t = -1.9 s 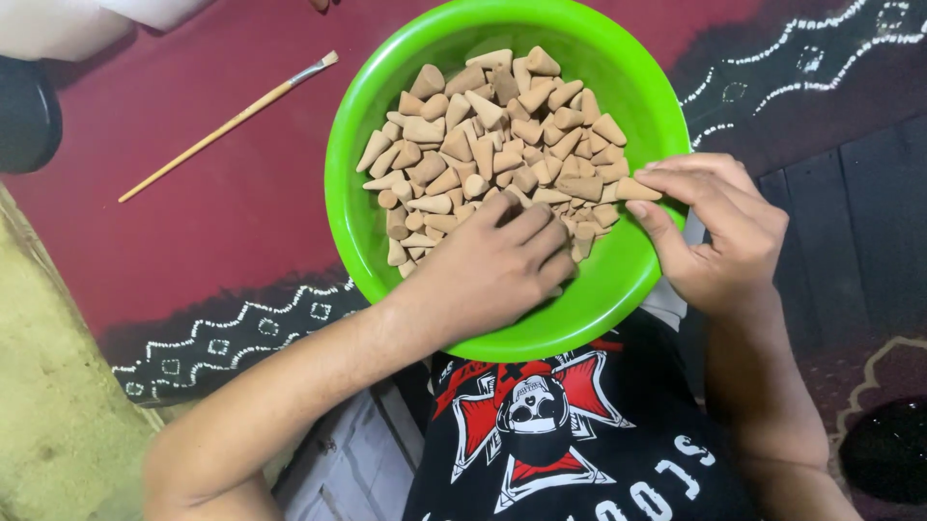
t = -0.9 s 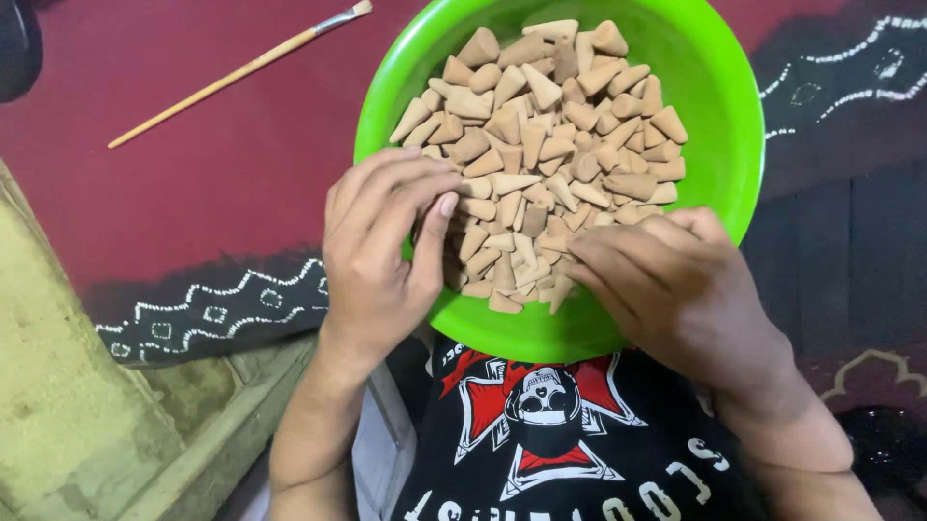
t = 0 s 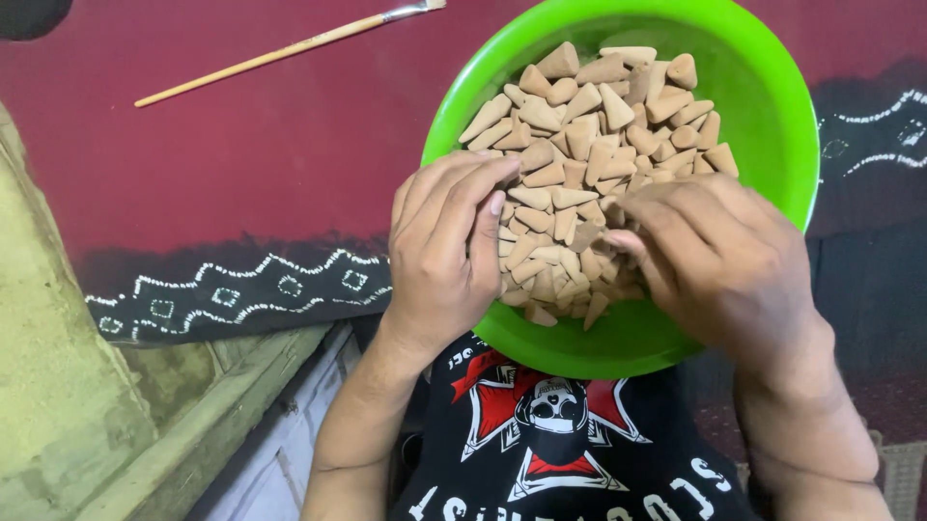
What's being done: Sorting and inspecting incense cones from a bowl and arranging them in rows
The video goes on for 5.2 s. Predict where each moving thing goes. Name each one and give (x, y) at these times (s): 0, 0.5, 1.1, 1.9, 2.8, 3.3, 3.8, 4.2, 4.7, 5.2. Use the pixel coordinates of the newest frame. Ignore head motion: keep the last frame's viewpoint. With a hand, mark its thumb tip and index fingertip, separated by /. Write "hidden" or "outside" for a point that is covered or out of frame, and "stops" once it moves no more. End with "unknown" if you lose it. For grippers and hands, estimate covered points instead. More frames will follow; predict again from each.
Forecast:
left hand: (490, 190)/(514, 166) (483, 194)/(507, 162) (427, 219)/(471, 160) (427, 228)/(466, 172) (420, 223)/(454, 173) (414, 218)/(451, 172) (420, 215)/(450, 169) (404, 215)/(436, 173) (423, 209)/(451, 178) (421, 200)/(451, 167)
right hand: (605, 226)/(623, 203) (579, 231)/(576, 197) (534, 271)/(489, 223) (504, 280)/(471, 200) (646, 272)/(613, 239) (542, 281)/(509, 243) (580, 263)/(578, 236) (536, 260)/(515, 246) (559, 226)/(520, 192) (507, 193)/(503, 197)

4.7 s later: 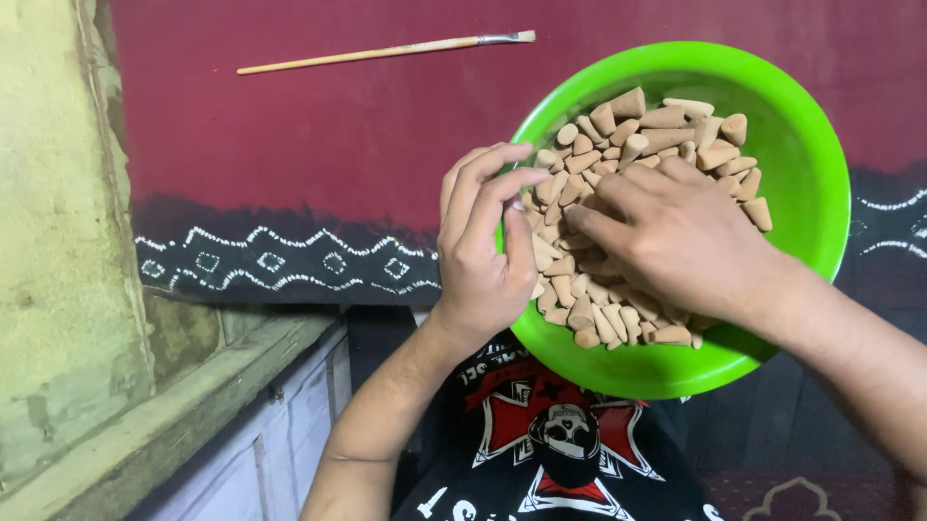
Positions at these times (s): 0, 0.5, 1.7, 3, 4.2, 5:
tan incense cone: hidden hidden hidden hidden (820, 238) outside
left hand: (503, 204)/(540, 179) (501, 196)/(540, 169) (555, 223)/(531, 213) (659, 289)/(660, 279) (643, 216)/(628, 176) (667, 226)/(649, 167)
right hand: (605, 249)/(577, 212) (565, 211)/(560, 214) outside (704, 319)/(718, 268) (837, 239)/(841, 237) outside

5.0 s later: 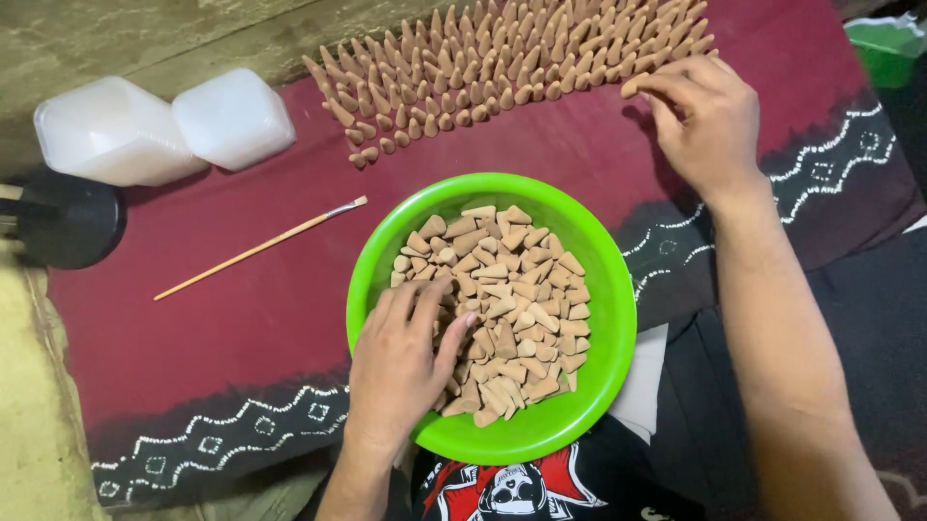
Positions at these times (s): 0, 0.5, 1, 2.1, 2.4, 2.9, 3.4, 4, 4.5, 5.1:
tan incense cone: (634, 87) (623, 86) (602, 101) stops
left hand: (472, 318)/(447, 279) (472, 320)/(446, 279) (474, 346)/(457, 281) (453, 325)/(453, 293) (445, 318)/(441, 287) (449, 312)/(440, 301) (451, 315)/(445, 294) (463, 320)/(451, 289) (463, 320)/(452, 286) (463, 317)/(457, 298)
right hand: (640, 88)/(636, 84) (638, 83)/(636, 72) (521, 371)/(518, 288) (498, 356)/(493, 330) (525, 317)/(513, 288) (520, 323)/(511, 302) (588, 306)/(567, 302) (604, 299)/(608, 273) (619, 301)/(605, 233) (639, 287)/(583, 252)

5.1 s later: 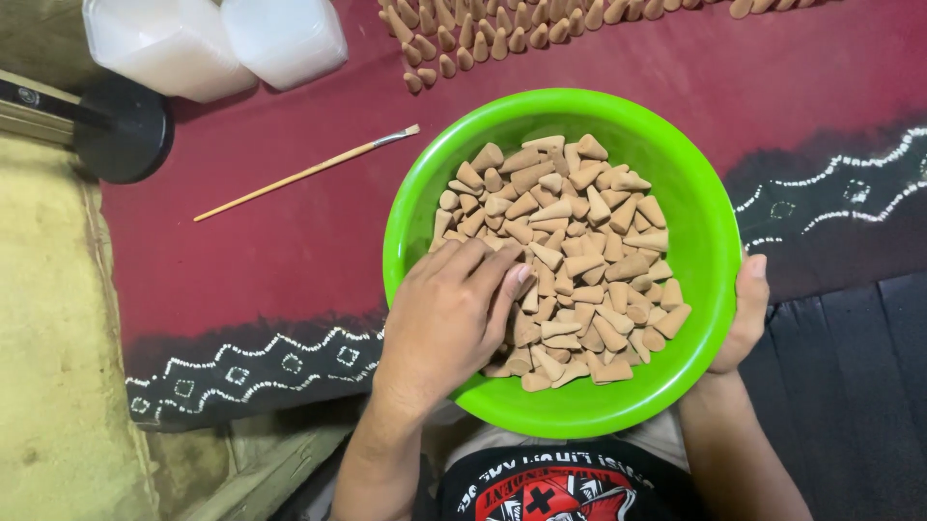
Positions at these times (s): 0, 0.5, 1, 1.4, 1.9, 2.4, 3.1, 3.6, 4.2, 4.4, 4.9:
green plastic bowl of incense cones: (562, 263) (567, 264) (565, 262) (564, 262) (564, 258) (568, 259) (582, 263) (574, 264) (559, 276) stops
tan incense cone: hidden hidden hidden hidden (513, 246) (518, 231) (479, 226) (480, 224) (525, 159) (522, 155) (534, 172)
tan incense cone: hidden hidden hidden hidden hidden (519, 254) (494, 250) (462, 255) (506, 143) (506, 147) (500, 143)
left hand: (525, 273)/(518, 252) (537, 282)/(502, 289) (583, 341)/(621, 286) (569, 293)/(548, 278) (499, 262)/(517, 223) (506, 240)/(522, 217) (475, 241)/(495, 204) (444, 213)/(491, 190) (515, 153)/(536, 85) (524, 162)/(538, 81) (485, 136)/(492, 82)
right hand: (758, 258)/(682, 210) (756, 258)/(691, 214) (756, 258)/(672, 197) (756, 253)/(699, 214) (754, 254)/(700, 217) (757, 258)/(701, 216) (750, 269)/(697, 218) (738, 266)/(753, 202) (531, 177)/(528, 146) (538, 175)/(530, 155) (549, 181)/(544, 152)

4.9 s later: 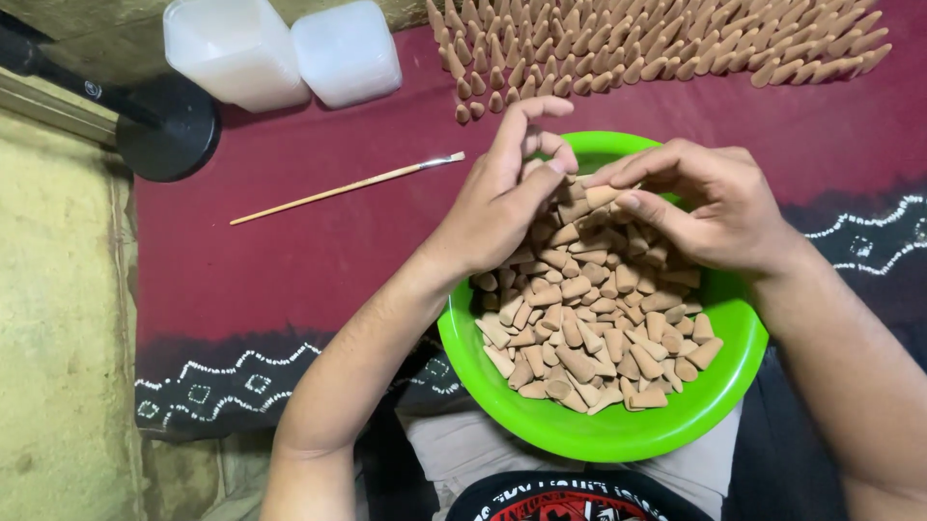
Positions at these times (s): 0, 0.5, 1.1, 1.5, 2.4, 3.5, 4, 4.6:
tan incense cone: (603, 195) (622, 189) (601, 188) (604, 180) (607, 198) (608, 203) (595, 214) hidden
tan incense cone: (570, 167) (571, 160) (584, 193) (582, 178) (586, 199) (587, 202) (524, 155) (522, 117)
left hand: (562, 159)/(570, 112) (578, 173)/(573, 138) (592, 189)/(592, 185) (586, 185)/(598, 170) (583, 200)/(589, 193) (585, 205)/(591, 198) (524, 131)/(538, 123) (539, 130)/(528, 113)
right hand: (616, 204)/(613, 178) (626, 185)/(627, 160) (601, 207)/(615, 166) (609, 207)/(616, 161) (620, 216)/(623, 182) (620, 219)/(624, 188) (596, 207)/(598, 198) (596, 254)/(566, 226)

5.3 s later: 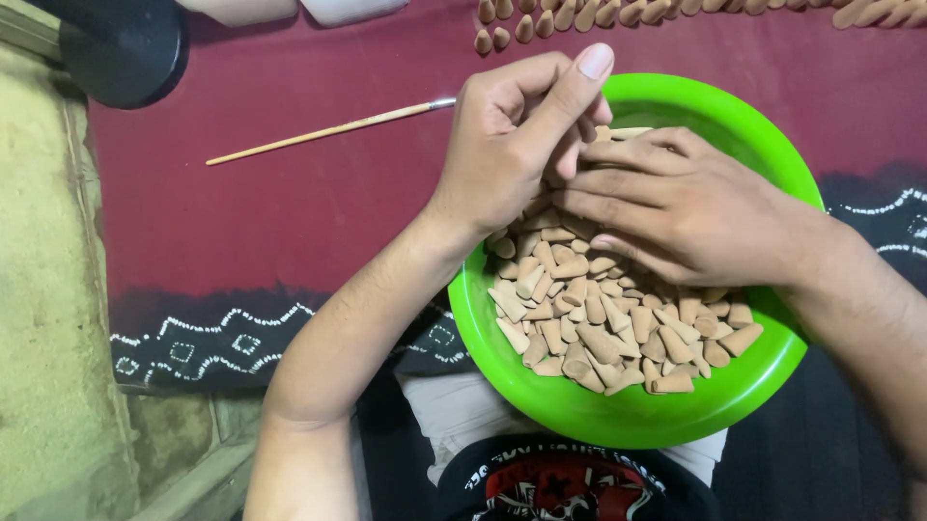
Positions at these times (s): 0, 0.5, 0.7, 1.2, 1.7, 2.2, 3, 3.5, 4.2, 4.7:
tan incense cone: hidden hidden hidden hidden (718, 153) (657, 244) hidden hidden hidden hidden
left hand: (600, 67)/(603, 132) (585, 61)/(593, 65) (586, 60)/(593, 60) (594, 70)/(601, 55) (597, 71)/(602, 52) (602, 68)/(606, 53) (608, 76)/(614, 60) (598, 82)/(558, 136) (583, 89)/(550, 144) (595, 88)/(554, 143)
right hand: (598, 246)/(560, 200) (675, 183)/(632, 166) (610, 214)/(611, 194) (598, 218)/(570, 181) (735, 127)/(702, 119) (692, 257)/(676, 215) (645, 231)/(598, 192) (598, 302)/(570, 282) (577, 320)/(552, 305) (589, 298)/(585, 283)

